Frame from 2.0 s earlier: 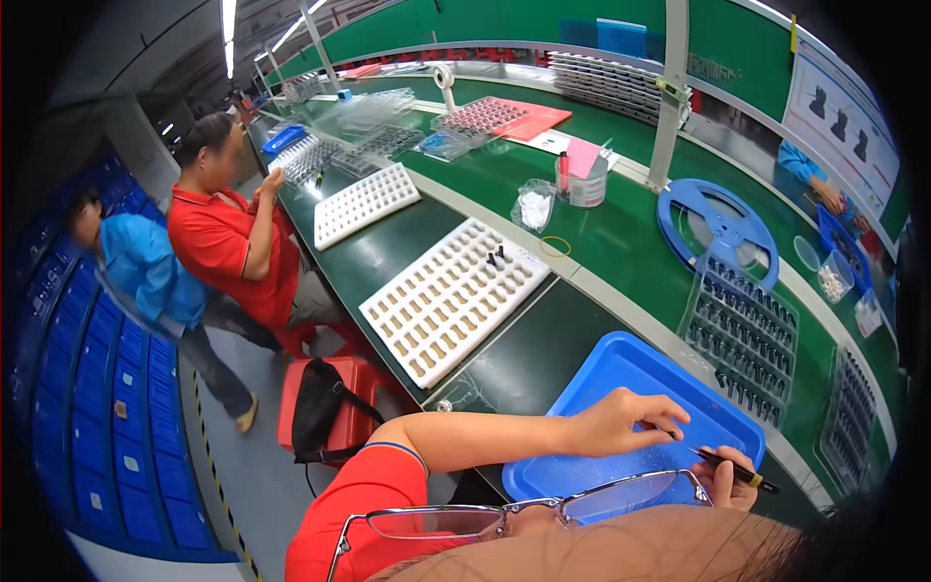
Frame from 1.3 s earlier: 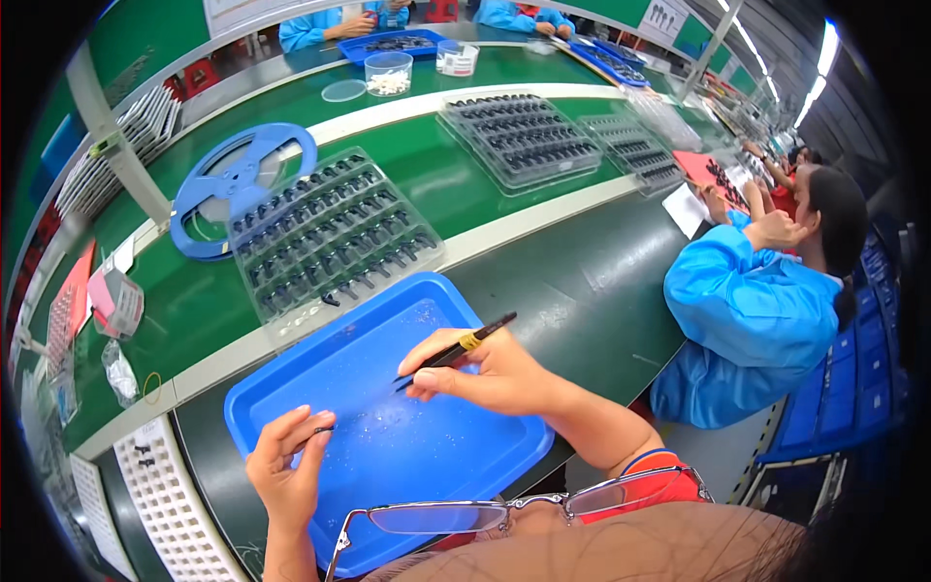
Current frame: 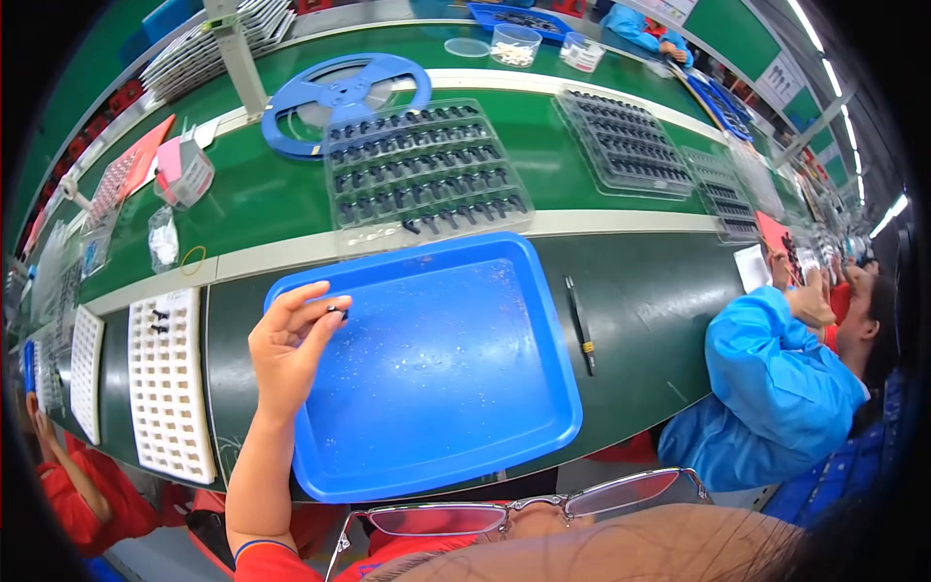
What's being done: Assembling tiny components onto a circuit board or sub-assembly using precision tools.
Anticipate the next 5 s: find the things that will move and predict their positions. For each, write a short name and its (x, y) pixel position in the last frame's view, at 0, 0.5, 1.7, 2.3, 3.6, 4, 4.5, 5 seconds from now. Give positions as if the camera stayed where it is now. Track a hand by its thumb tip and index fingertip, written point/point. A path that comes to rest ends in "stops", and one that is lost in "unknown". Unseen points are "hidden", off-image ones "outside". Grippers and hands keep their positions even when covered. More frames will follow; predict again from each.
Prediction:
black tweezers with yellow band: (580, 326) (580, 326) hidden (491, 374) (509, 368) (495, 374) stops
small black earbud housing: (336, 310) (324, 347) (382, 332) (385, 347) (412, 369) (406, 373) (410, 373) (405, 367)
left hand: (338, 314)/(328, 279) (316, 343)/(302, 315) (380, 338)/(374, 296) (383, 353)/(383, 310) (407, 374)/(411, 330) stops
right hand: (656, 456)/(660, 443) (569, 468)/(571, 459) (602, 293)/(614, 289) (470, 360)/(452, 348) (466, 381)/(450, 369) (458, 384)/(444, 371) stops

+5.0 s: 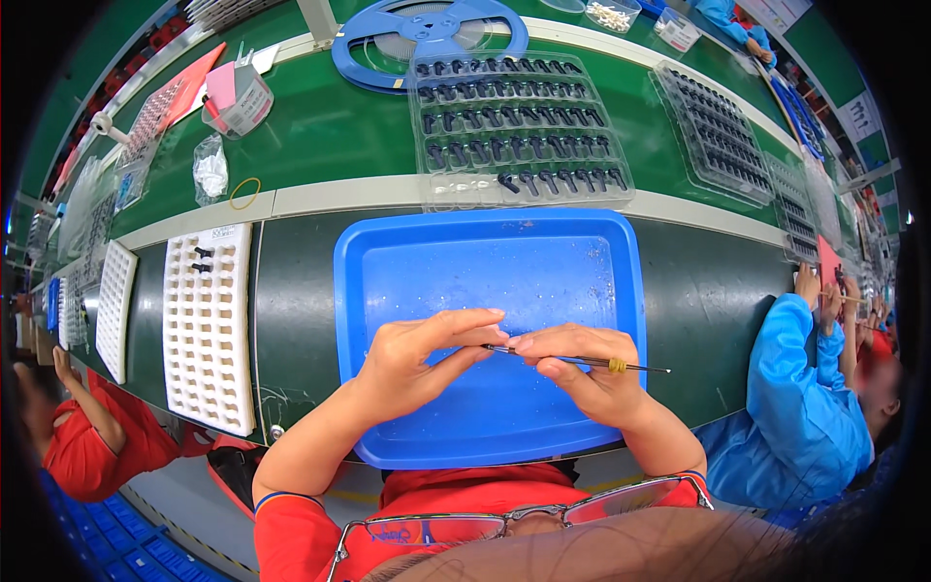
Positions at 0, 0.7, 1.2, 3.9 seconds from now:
black tweezers with yellow band: (585, 361) (582, 321) (570, 315) (573, 308)
right hand: (534, 367)/(523, 351) (546, 326)/(538, 319) (536, 319)/(533, 309) (538, 311)/(539, 302)

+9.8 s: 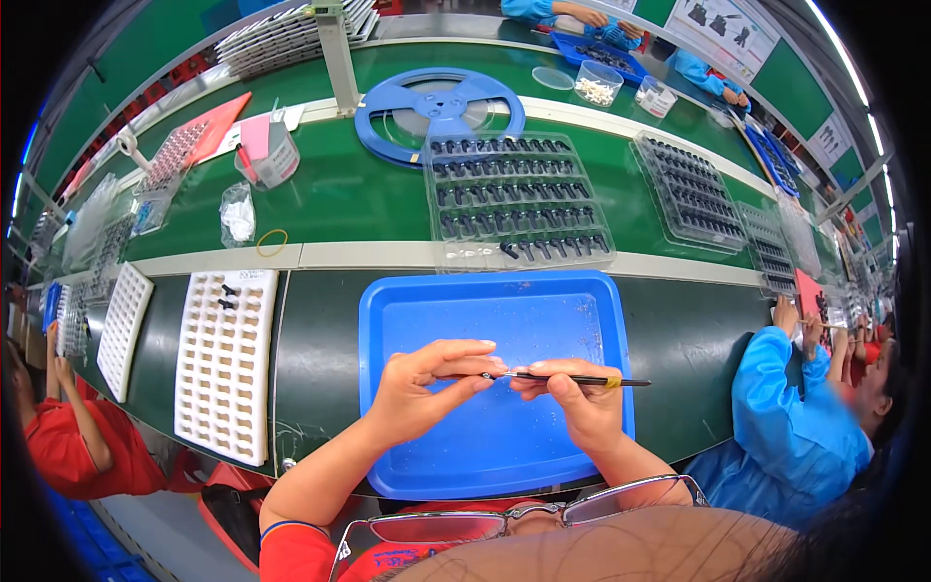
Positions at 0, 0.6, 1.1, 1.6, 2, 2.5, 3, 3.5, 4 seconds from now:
black tweezers with yellow band: (582, 380) (572, 381) (569, 394) (572, 396) (575, 392) (576, 389) (549, 383) stops
small black earbud housing: (485, 370) (484, 372) (485, 374) (486, 377) (486, 375) (487, 375) (497, 389) stops
right hand: (554, 378)/(531, 368) (534, 384)/(519, 367) (530, 394)/(518, 378) (534, 399)/(521, 382) (535, 396)/(521, 380) (538, 388)/(524, 373) (507, 389)/(506, 373) (502, 397)/(509, 377) (503, 396)/(511, 376)

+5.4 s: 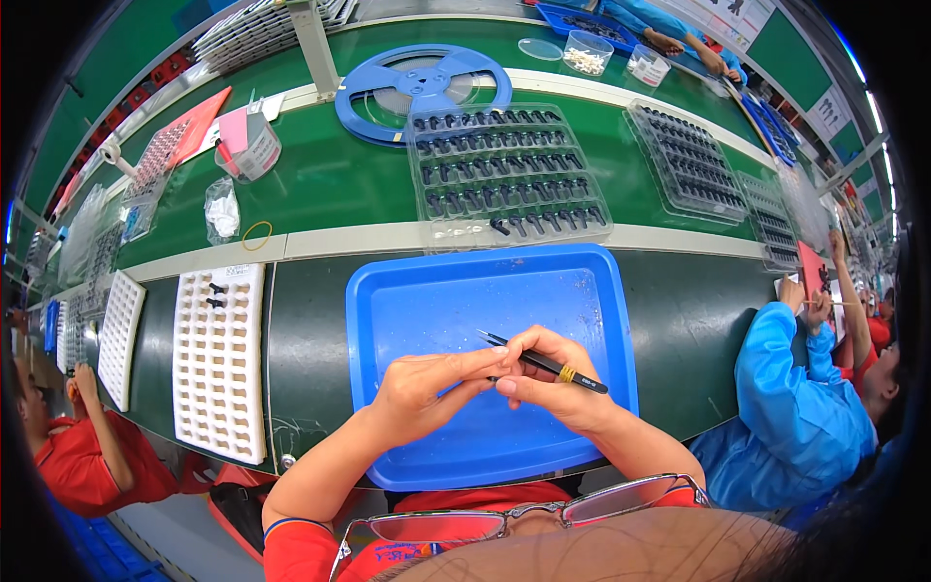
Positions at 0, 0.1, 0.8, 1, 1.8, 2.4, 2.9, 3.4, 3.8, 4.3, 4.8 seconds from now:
black tweezers with yellow band: (547, 364) (547, 364) (576, 353) (576, 353) (573, 352) (591, 382) (576, 386) (574, 387) (577, 391) (582, 401) (582, 407)
small black earbud housing: (492, 378) (492, 380) (477, 353) (479, 351) (480, 351) (482, 357) (486, 366) (486, 367) (488, 372) (490, 378) (495, 385)
left hand: (482, 383)/(500, 348) (482, 382)/(501, 347) (475, 362)/(480, 317) (475, 360)/(480, 314) (476, 360)/(482, 314) (479, 365)/(484, 318) (480, 371)/(491, 326) (481, 375)/(490, 327) (482, 382)/(492, 339) (483, 381)/(496, 359) (488, 390)/(504, 370)

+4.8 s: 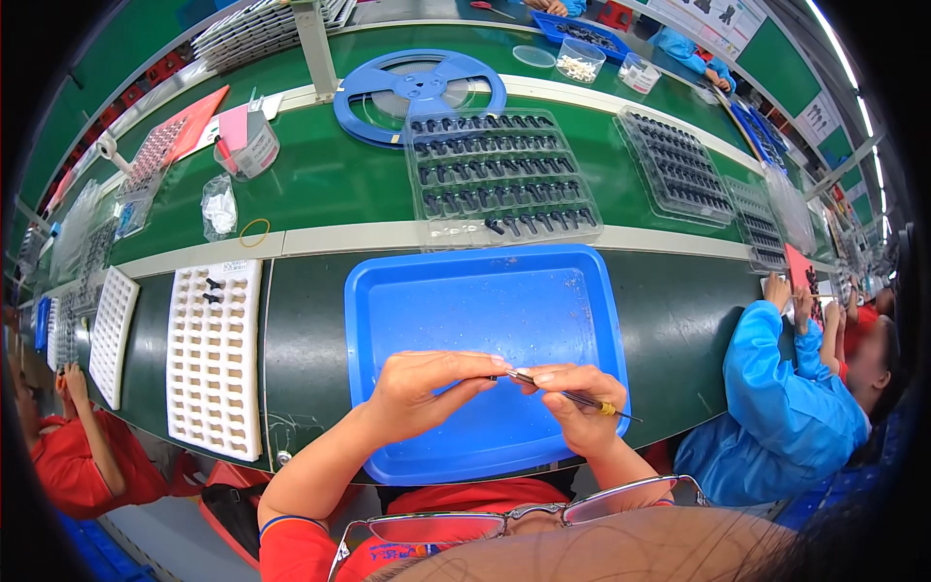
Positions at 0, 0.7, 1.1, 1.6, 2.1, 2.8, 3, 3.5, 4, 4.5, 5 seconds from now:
black tweezers with yellow band: (576, 397) (577, 395) (579, 388) (579, 390) (574, 394) (570, 393) (570, 394) (569, 395) (572, 379) (543, 376) (544, 377)
left hand: (484, 382)/(500, 361) (486, 383)/(496, 347) (488, 389)/(499, 364) (486, 380)/(503, 366) (485, 380)/(495, 343) (486, 380)/(496, 346) (485, 381)/(496, 348) (483, 378)/(495, 348) (485, 385)/(497, 347) (491, 392)/(505, 354) (492, 391)/(511, 355)

